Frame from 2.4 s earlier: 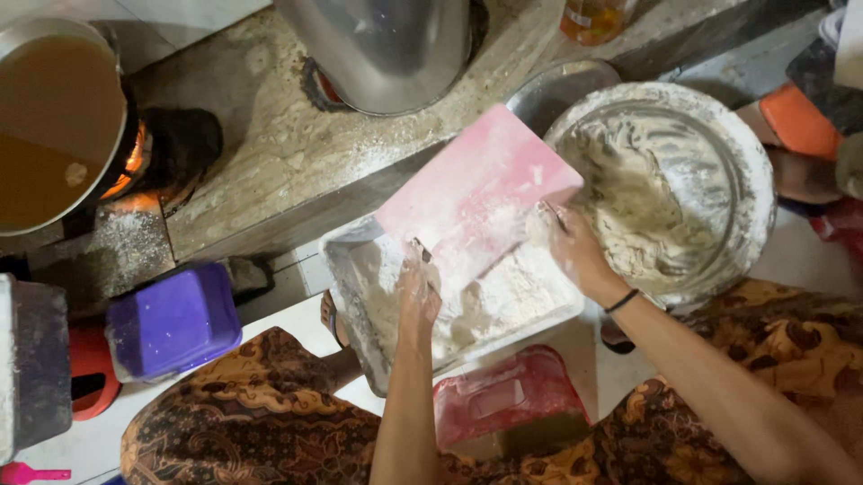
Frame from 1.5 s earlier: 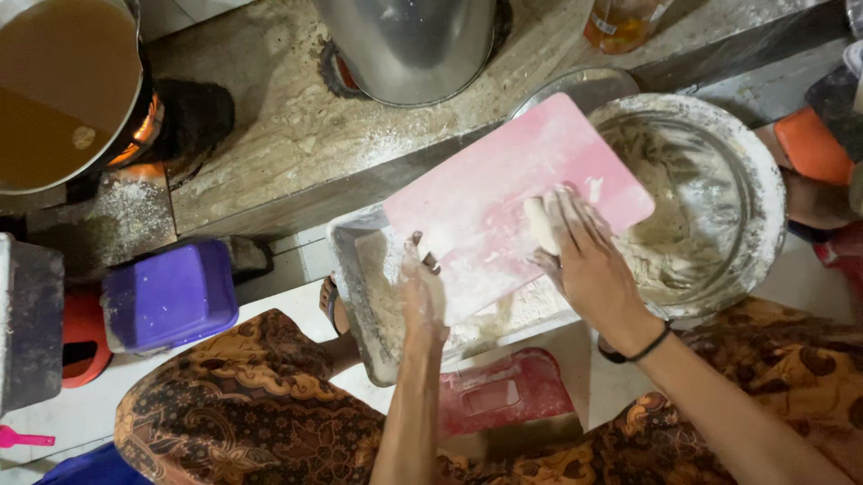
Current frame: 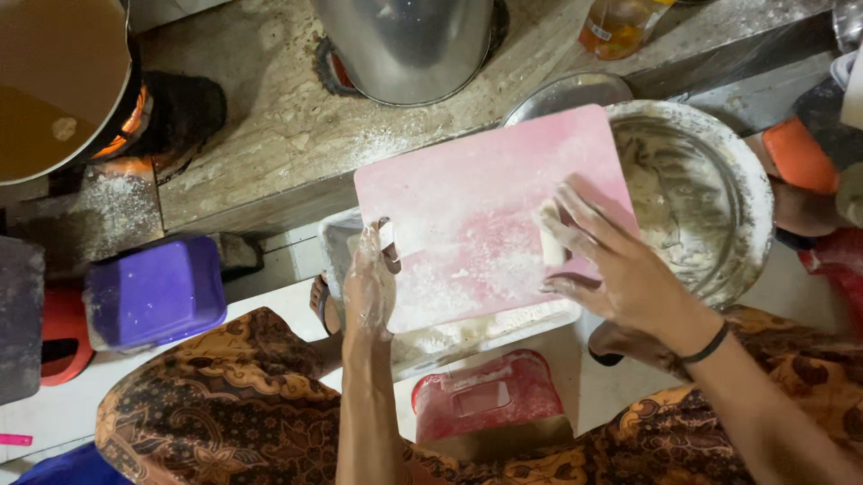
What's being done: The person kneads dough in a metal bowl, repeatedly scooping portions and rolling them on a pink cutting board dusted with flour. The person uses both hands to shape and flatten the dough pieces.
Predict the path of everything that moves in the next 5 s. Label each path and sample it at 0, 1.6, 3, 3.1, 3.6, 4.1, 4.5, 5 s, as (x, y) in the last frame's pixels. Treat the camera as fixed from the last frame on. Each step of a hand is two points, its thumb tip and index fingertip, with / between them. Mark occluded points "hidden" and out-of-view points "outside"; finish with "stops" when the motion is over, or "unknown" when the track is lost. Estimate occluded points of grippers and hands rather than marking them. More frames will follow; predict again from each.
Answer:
pink cutting board: (496, 218) (456, 193) (487, 190) (487, 190) (487, 190) (482, 187) (518, 203) (516, 203)
small dough piece: hidden hidden (573, 260) (571, 256) (488, 269) (540, 243) (506, 244) (517, 241)
left hand: (362, 241)/(375, 232) (416, 279)/(400, 269) (572, 247)/(584, 246) (558, 259)/(577, 247) (466, 267)/(475, 257) (422, 260)/(419, 240) (427, 254)/(437, 236) (407, 260)/(417, 248)
right hand: (546, 293)/(544, 227) (623, 291)/(621, 295) (697, 294)/(700, 268) (682, 294)/(683, 265) (587, 306)/(587, 304) (564, 248)/(553, 243) (520, 279)/(512, 269) (497, 282)/(495, 244)

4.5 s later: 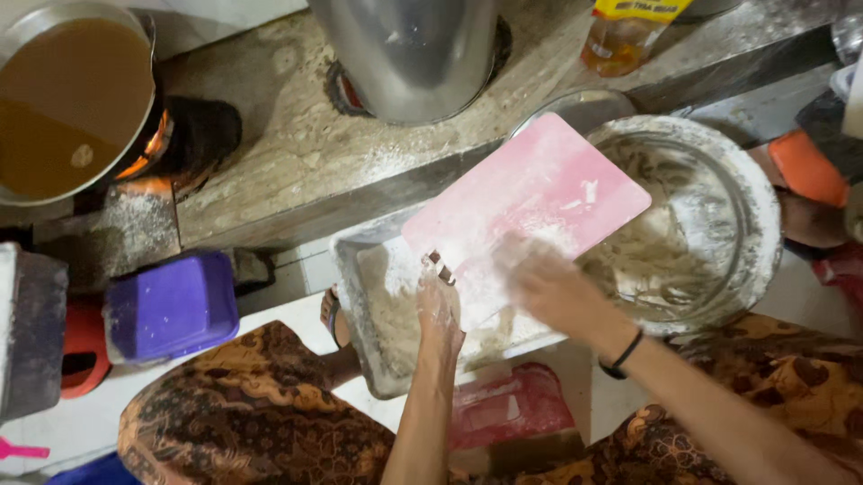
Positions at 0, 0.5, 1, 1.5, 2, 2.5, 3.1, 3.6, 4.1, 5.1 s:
pink cutting board: (523, 216) (521, 216) (517, 229) (526, 239) (445, 186) (356, 77) (486, 214) stops
dough-coated metal spoon: hidden hidden hidden hidden hidden hidden hidden (652, 290) (639, 293) (659, 326)
small dough piece: (512, 256) (523, 252) (538, 247) (541, 266) (479, 142) outside hidden hidden hidden hidden
small dough piece: hidden hidden hidden hidden hidden hidden hidden hidden (600, 283) (480, 284)
left hand: (436, 267)/(445, 250) (416, 273)/(426, 262) (412, 275)/(421, 260) (397, 255)/(410, 251) (390, 253)/(396, 243) (338, 190)/(336, 168) (416, 299)/(411, 297) (495, 336)/(483, 322) (580, 267)/(594, 274) (466, 259)/(473, 260)
right hand: (527, 290)/(519, 281) (504, 292)/(502, 255) (526, 285)/(539, 232) (536, 308)/(530, 255) (566, 274)/(571, 216) (627, 276)/(626, 271) (633, 302)/(643, 310) (645, 323)/(646, 322) (670, 308)/(666, 279) (552, 299)/(561, 307)

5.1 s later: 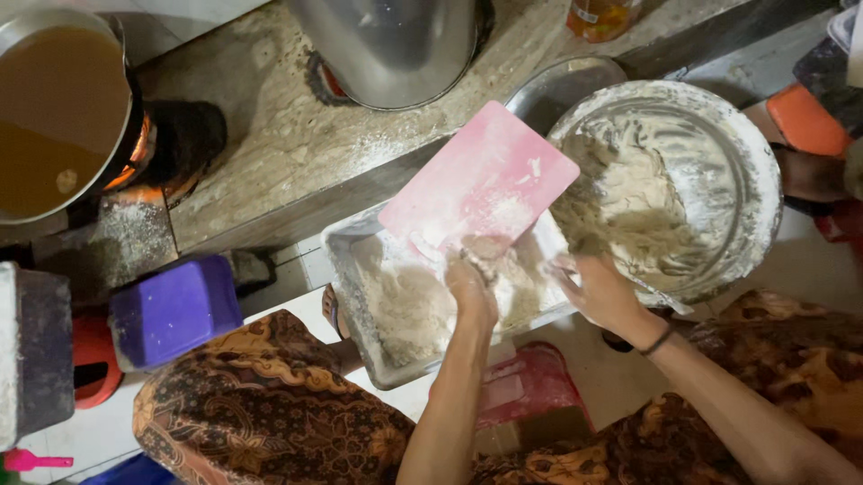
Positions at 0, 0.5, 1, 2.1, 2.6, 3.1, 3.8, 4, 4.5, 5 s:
pink cutting board: (479, 189) (479, 192) (516, 195) (521, 210) (354, 66) (412, 155) (470, 188) stops
dough-coated metal spoon: (661, 295) (661, 295) (661, 295) hidden hidden hidden hidden hidden (619, 265) (622, 240)
small dough piece: (477, 264) (538, 225) hidden (536, 233) outside hidden hidden hidden hidden hidden
small dough piece: hidden hidden hidden hidden hidden hidden hidden hidden (582, 259) (543, 230)
left hand: (461, 240)/(469, 240) (422, 241)/(426, 231) (418, 254)/(429, 244) (404, 243)/(414, 240) (351, 192)/(330, 197) (399, 234)/(398, 237) (483, 294)/(479, 297) (500, 304)/(493, 304) (566, 253)/(577, 250) (525, 228)/(535, 222)
right hand: (552, 273)/(562, 281) (550, 228)/(549, 228) (520, 264)/(517, 252) (539, 273)/(537, 213) (571, 243)/(569, 208) (656, 287)/(650, 299) (626, 275)/(625, 278) (623, 281)/(624, 278) (646, 279)/(647, 253) (649, 255)/(664, 250)

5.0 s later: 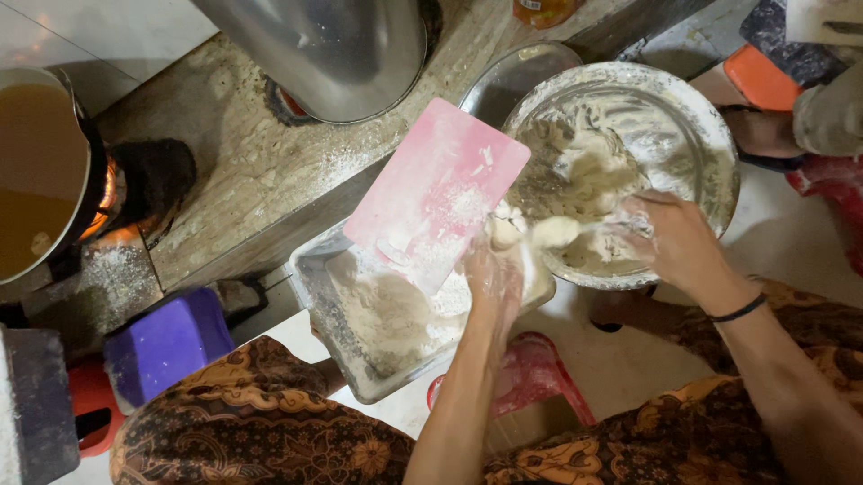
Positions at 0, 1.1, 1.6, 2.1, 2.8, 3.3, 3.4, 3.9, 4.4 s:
pink cutting board: (437, 194) (470, 180) (467, 209) (486, 195) (483, 220) (328, 134) (270, 79) (386, 177) (447, 190)
small dough piece: (507, 226) hidden (475, 223) (476, 218) (491, 240) (355, 62) outside hidden hidden
left hand: (489, 227)/(499, 219) (397, 257)/(400, 246) (377, 269)/(387, 256) (385, 267)/(391, 247) (360, 261)/(376, 251) (308, 246)/(298, 218) (295, 198)/(287, 185) (373, 262)/(359, 246) (439, 293)/(430, 282)
right hand: (613, 239)/(628, 232) (487, 255)/(484, 237) (478, 262)/(473, 237) (469, 273)/(462, 223) (492, 279)/(483, 222) (522, 239)/(521, 186) (525, 242)/(527, 198) (617, 254)/(624, 267) (606, 253)/(608, 258)

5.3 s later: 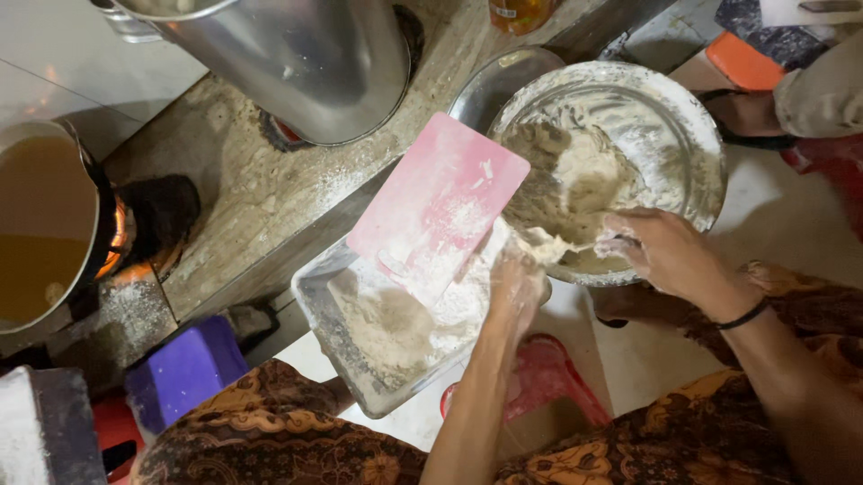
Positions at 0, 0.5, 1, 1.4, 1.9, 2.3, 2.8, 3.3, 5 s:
pink cutting board: (438, 205) (438, 205) (438, 205) (438, 208) (464, 209) (450, 218) (450, 237) (458, 220) (296, 178)
dough-coated metal spoon: (577, 247) (601, 209) (593, 238) hidden hidden hidden hidden hidden hidden
small dough piece: (542, 247) (487, 243) (484, 246) (492, 225) (478, 228) (466, 231) (466, 262) (458, 241) hidden
left hand: (532, 271)/(538, 255) (495, 250)/(495, 246) (440, 266)/(458, 256) (388, 263)/(403, 252) (388, 286)/(394, 272) (368, 286)/(374, 270) (345, 277)/(359, 267) (370, 280)/(384, 267) (328, 265)/(319, 257)
right hand: (623, 256)/(610, 227) (639, 235)/(631, 222) (517, 238)/(512, 229) (506, 228)/(498, 227) (461, 286)/(464, 260) (467, 281)/(466, 219) (477, 306)/(453, 245) (456, 307)/(453, 249) (612, 233)/(606, 242)

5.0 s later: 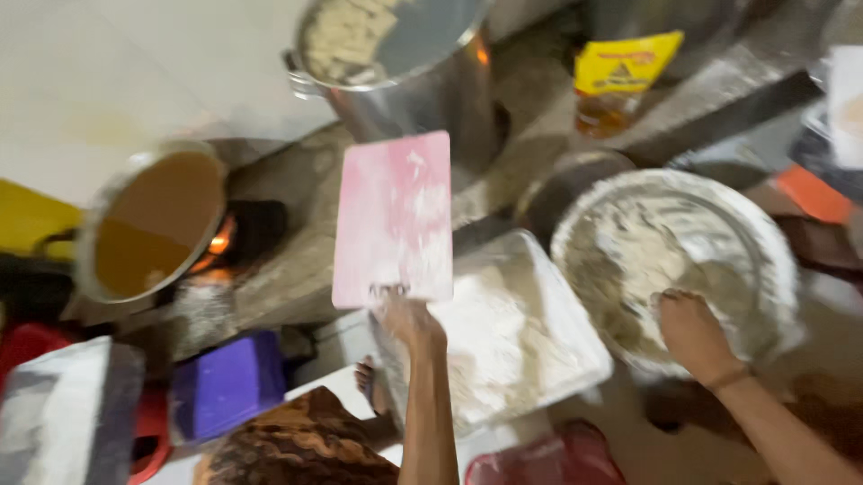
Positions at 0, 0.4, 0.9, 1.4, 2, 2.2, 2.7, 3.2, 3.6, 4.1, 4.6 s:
pink cutting board: (394, 220) (494, 273) (501, 274) (501, 274) (501, 274) (501, 274) (501, 274) (505, 280) (534, 278) (534, 274) (527, 295)
dough-coated metal spoon: hidden hidden (647, 333) (645, 330) (640, 318) (624, 321) hidden hidden hidden hidden hidden
small dough piece: hidden hidden hidden (613, 328) (558, 326) (544, 321) (525, 334) (555, 300) (542, 294) (532, 288) (545, 321)
left hand: (394, 302)/(388, 294) (459, 323)/(455, 319) (527, 363)/(518, 366) (547, 367)/(541, 366) (547, 308)/(553, 305) (530, 310)/(544, 303) (496, 327)/(511, 325) (444, 310)/(463, 311) (446, 336)/(451, 321) (440, 335)/(447, 318) (415, 322)/(426, 310)
right hand: (673, 325)/(666, 332) (665, 339)/(669, 349) (664, 340)/(664, 348) (674, 353)/(678, 334) (673, 326)/(674, 305) (666, 331)/(659, 312) (599, 341)/(599, 339) (555, 300)/(547, 289) (539, 328)/(534, 308) (531, 343)/(528, 295) (550, 360)/(535, 300)

